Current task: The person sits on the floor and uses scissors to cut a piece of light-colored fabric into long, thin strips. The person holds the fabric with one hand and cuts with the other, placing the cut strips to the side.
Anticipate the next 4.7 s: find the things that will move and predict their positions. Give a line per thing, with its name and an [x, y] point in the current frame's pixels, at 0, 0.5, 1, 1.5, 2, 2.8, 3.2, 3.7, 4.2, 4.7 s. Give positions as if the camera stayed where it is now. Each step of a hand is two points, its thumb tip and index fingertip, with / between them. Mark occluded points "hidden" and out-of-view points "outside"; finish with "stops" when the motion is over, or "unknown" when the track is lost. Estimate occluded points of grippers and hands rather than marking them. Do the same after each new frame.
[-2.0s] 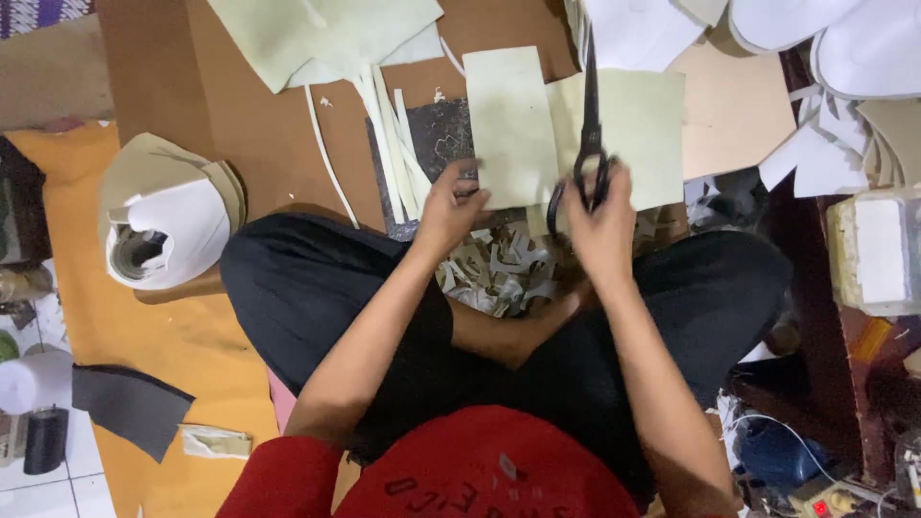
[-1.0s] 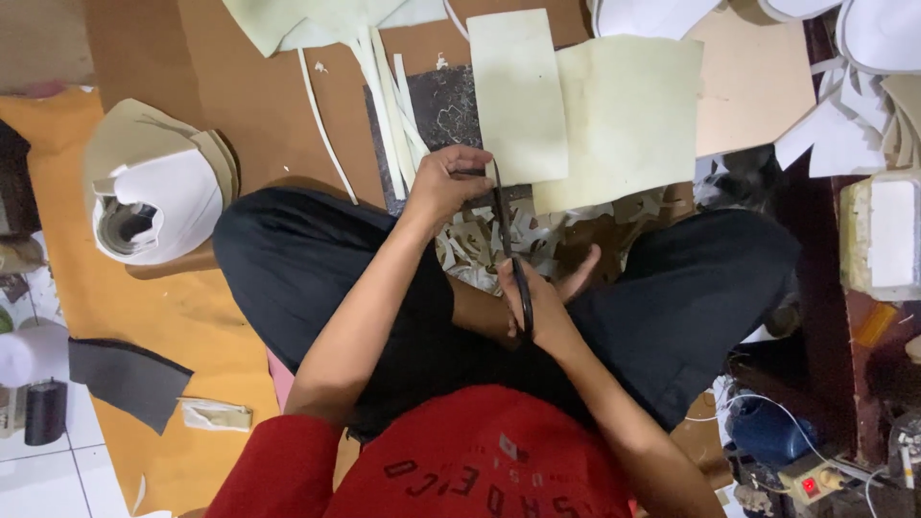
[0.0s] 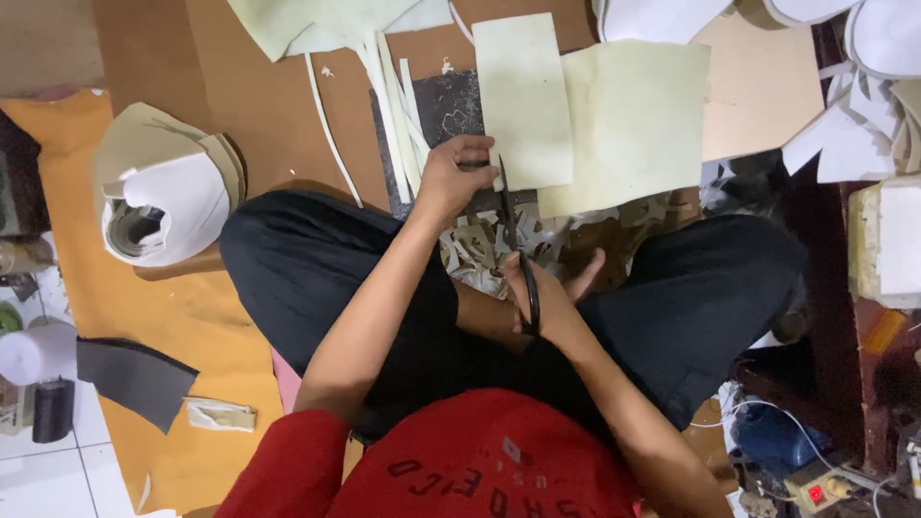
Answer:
black scissors: [517, 248] [515, 245] [511, 225] [511, 217] [509, 203] [510, 186] [507, 169] [511, 153] [511, 148] [509, 140]
pale rectangular fabric piece: [524, 101] [523, 102] [524, 106] [523, 104] [524, 107] [525, 112] stops
thin pale fabric strip: hidden hidden hidden hidden hidden [494, 155] [493, 147] [495, 139] [488, 135] [482, 133]
left hand: [495, 171]/[489, 141] [495, 166]/[488, 135] [494, 160]/[489, 133] [493, 142]/[484, 117] [498, 132]/[484, 104] [490, 107]/[482, 84] [493, 113]/[484, 90] [486, 101]/[483, 75] [486, 86]/[481, 54] [483, 76]/[477, 46]
right hand: [508, 253]/[501, 283] [509, 236]/[510, 280] [514, 225]/[508, 284] [511, 217]/[508, 275] [505, 209]/[515, 266] [508, 180]/[508, 246] [512, 164]/[506, 232] [515, 151]/[510, 218] [512, 153]/[510, 217] [512, 138]/[509, 201]

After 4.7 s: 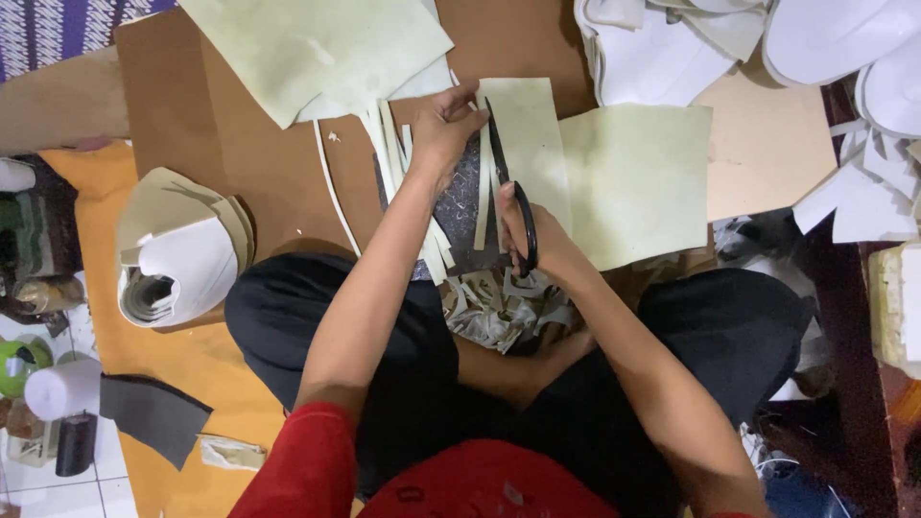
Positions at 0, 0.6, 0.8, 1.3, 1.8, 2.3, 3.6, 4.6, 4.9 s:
black scissors: [505, 181] [504, 167] [511, 163] [446, 204] [573, 184] [622, 172] [532, 282] [532, 270] [532, 274]
pale rectangular fabric piece: [528, 155] [530, 157] [529, 156] [529, 156] [520, 152] [528, 150] [517, 97] [535, 131] [532, 133]
thin pale fabric strip: [484, 170] [487, 172] [460, 161] [406, 158] hidden hidden hidden hidden hidden
left hand: [483, 117]/[478, 89] [485, 124]/[479, 89] [446, 126]/[424, 91] [392, 126]/[366, 103] [509, 176]/[482, 174] [514, 177]/[508, 170] [500, 180]/[493, 115] [510, 196]/[508, 138] [512, 196]/[507, 139]
right hand: [507, 181]/[506, 238] [503, 164]/[506, 221] [491, 197]/[503, 212] [432, 252]/[456, 242] [547, 219]/[581, 219] [582, 200]/[595, 203] [523, 307]/[516, 305] [523, 300]/[521, 307] [524, 299]/[521, 308]

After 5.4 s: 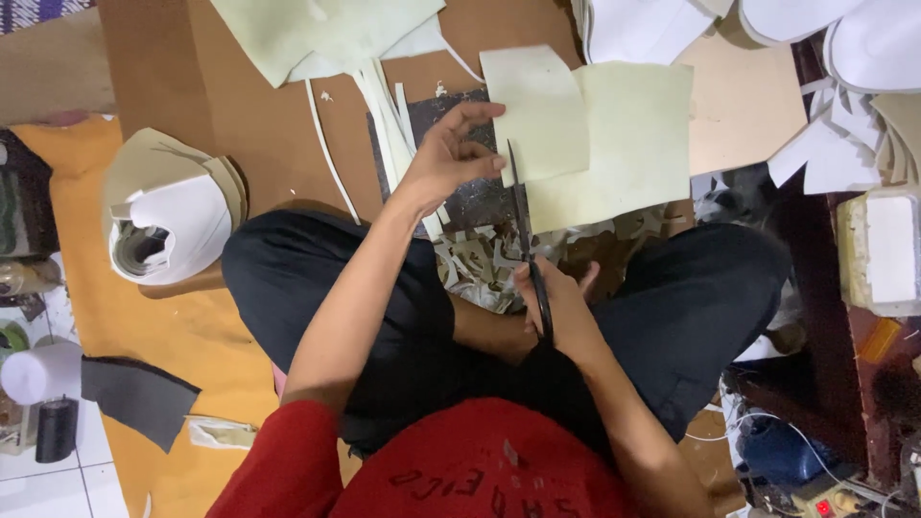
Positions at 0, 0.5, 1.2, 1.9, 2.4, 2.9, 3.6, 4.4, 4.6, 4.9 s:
black scissors: [527, 248] [523, 252] [525, 247] [523, 242] [523, 240] [517, 239] [519, 227] [515, 221] [515, 222] [512, 206]
pale rectangular fabric piece: [540, 114] [530, 117] [537, 115] [542, 127] [541, 135] [535, 139] [538, 144] stops
left hand: [506, 164]/[501, 108] [494, 167]/[494, 94] [502, 174]/[500, 101] [508, 170]/[503, 105] [502, 175]/[504, 113] [498, 157]/[495, 96] [502, 165]/[493, 88] [500, 161]/[488, 88] [500, 143]/[487, 84] [496, 141]/[484, 79]
right hand: [522, 267]/[520, 290] [509, 285]/[512, 290] [515, 278]/[516, 291] [521, 257]/[517, 301] [517, 267]/[513, 288] [511, 268]/[512, 287] [510, 263]/[510, 272] [502, 250]/[507, 263] [506, 256]/[504, 261] [508, 239]/[509, 249]

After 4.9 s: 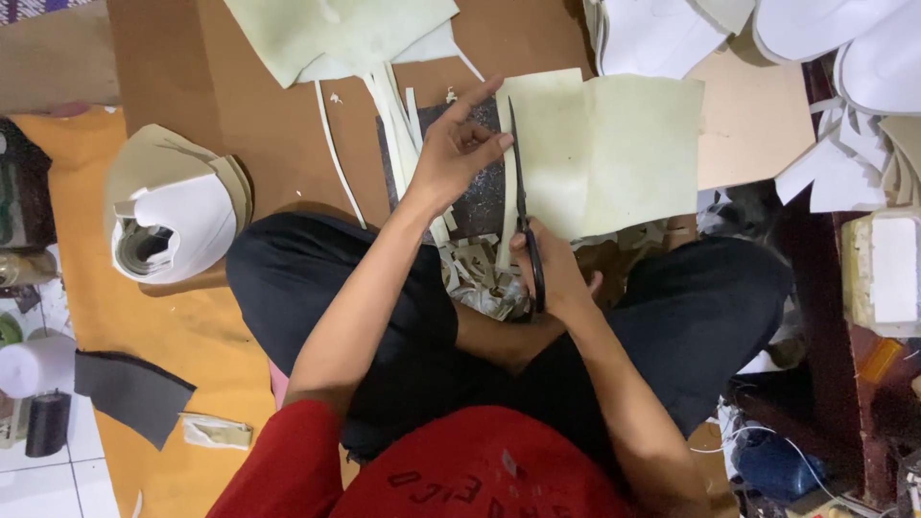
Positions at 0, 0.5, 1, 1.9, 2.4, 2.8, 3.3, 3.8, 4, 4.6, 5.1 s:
black scissors: [522, 209] [521, 193] [520, 187] [579, 172] [609, 157] [616, 162] [650, 133] [635, 145] [639, 141] [523, 262] [524, 244]
pale rectangular fabric piece: [548, 152] [545, 148] [539, 149] [524, 164] [531, 164] [528, 126] [534, 104] [527, 75] [536, 94] [517, 65] [539, 84]
left hand: [509, 143]/[499, 81] [509, 147]/[497, 77] [505, 150]/[498, 79] [510, 188]/[485, 167] [523, 189]/[509, 179] [494, 129]/[497, 114] [509, 170]/[467, 94] [513, 157]/[517, 110] [520, 176]/[523, 123] [495, 154]/[491, 87] [506, 173]/[513, 113]
right hand: [518, 241]/[518, 251] [514, 216]/[514, 236] [509, 210]/[517, 235] [545, 215]/[586, 216] [585, 200]/[599, 197] [592, 192]/[601, 198] [559, 170]/[601, 178] [571, 175]/[598, 185] [555, 177]/[593, 184] [510, 296]/[507, 278] [519, 275]/[519, 274]

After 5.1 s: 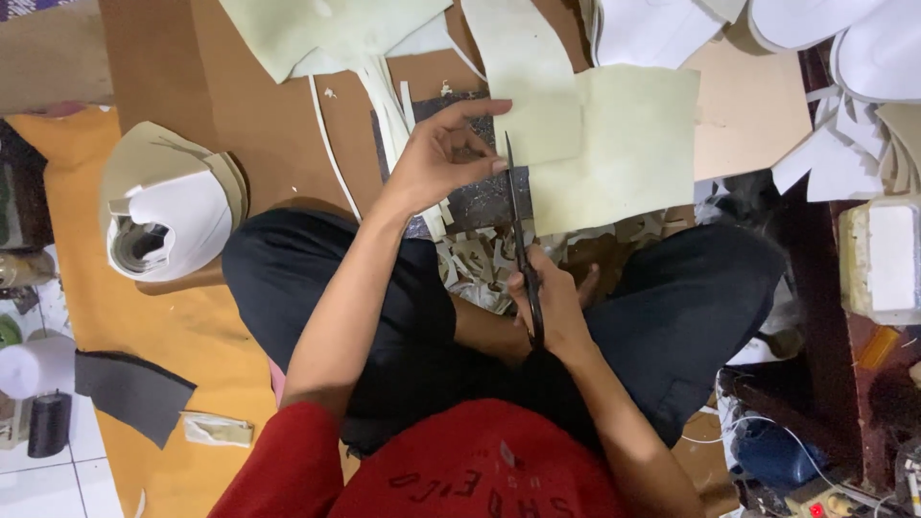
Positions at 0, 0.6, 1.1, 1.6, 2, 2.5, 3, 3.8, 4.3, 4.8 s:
pale rectangular fabric piece: [532, 81] [532, 87] [531, 86] [537, 92] [543, 106] [530, 96] [538, 106] [538, 113] [532, 124] [540, 129]
left hand: [500, 171]/[507, 109] [501, 172]/[503, 112] [499, 163]/[498, 102] [504, 174]/[503, 105] [504, 180]/[507, 108] [499, 158]/[494, 89] [504, 175]/[505, 106] [500, 167]/[502, 102] [495, 152]/[492, 90] [503, 166]/[501, 99]
right hand: [515, 273]/[515, 272] [517, 270]/[514, 277] [511, 278]/[515, 292] [510, 278]/[515, 294] [521, 271]/[516, 282] [505, 287]/[515, 296] [518, 272]/[518, 287] [512, 269]/[514, 284] [507, 286]/[513, 291] [510, 260]/[516, 279]

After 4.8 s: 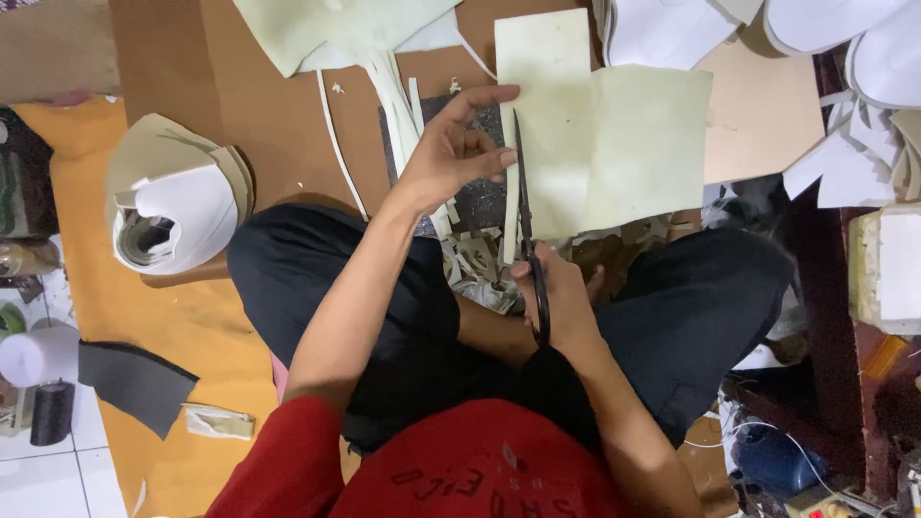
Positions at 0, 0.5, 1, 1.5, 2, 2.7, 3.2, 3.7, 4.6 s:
black scissors: [527, 224] [523, 222] [527, 217] [530, 220] [532, 219] [531, 212] [529, 194] [542, 180] [620, 163]
pale rectangular fabric piece: [548, 127] [548, 139] [554, 141] [555, 146] [559, 154] [553, 157] [559, 160] [557, 154] [533, 153]
thin pale fabric strip: [511, 184] [509, 179] [514, 177] [516, 179] [520, 183] [520, 186] [519, 188] [411, 133] hidden
left hand: [511, 163]/[510, 96] [505, 150]/[504, 84] [514, 164]/[509, 92] [514, 169]/[507, 90] [515, 157]/[509, 92] [514, 162]/[504, 91] [512, 168]/[507, 92] [393, 108]/[374, 45] [510, 155]/[520, 156]
right hand: [515, 259]/[521, 278] [514, 259]/[517, 270] [522, 253]/[517, 253] [522, 269]/[517, 267] [520, 258]/[517, 252] [518, 253]/[520, 257] [516, 221]/[519, 239] [529, 220]/[533, 226] [601, 187]/[586, 199]

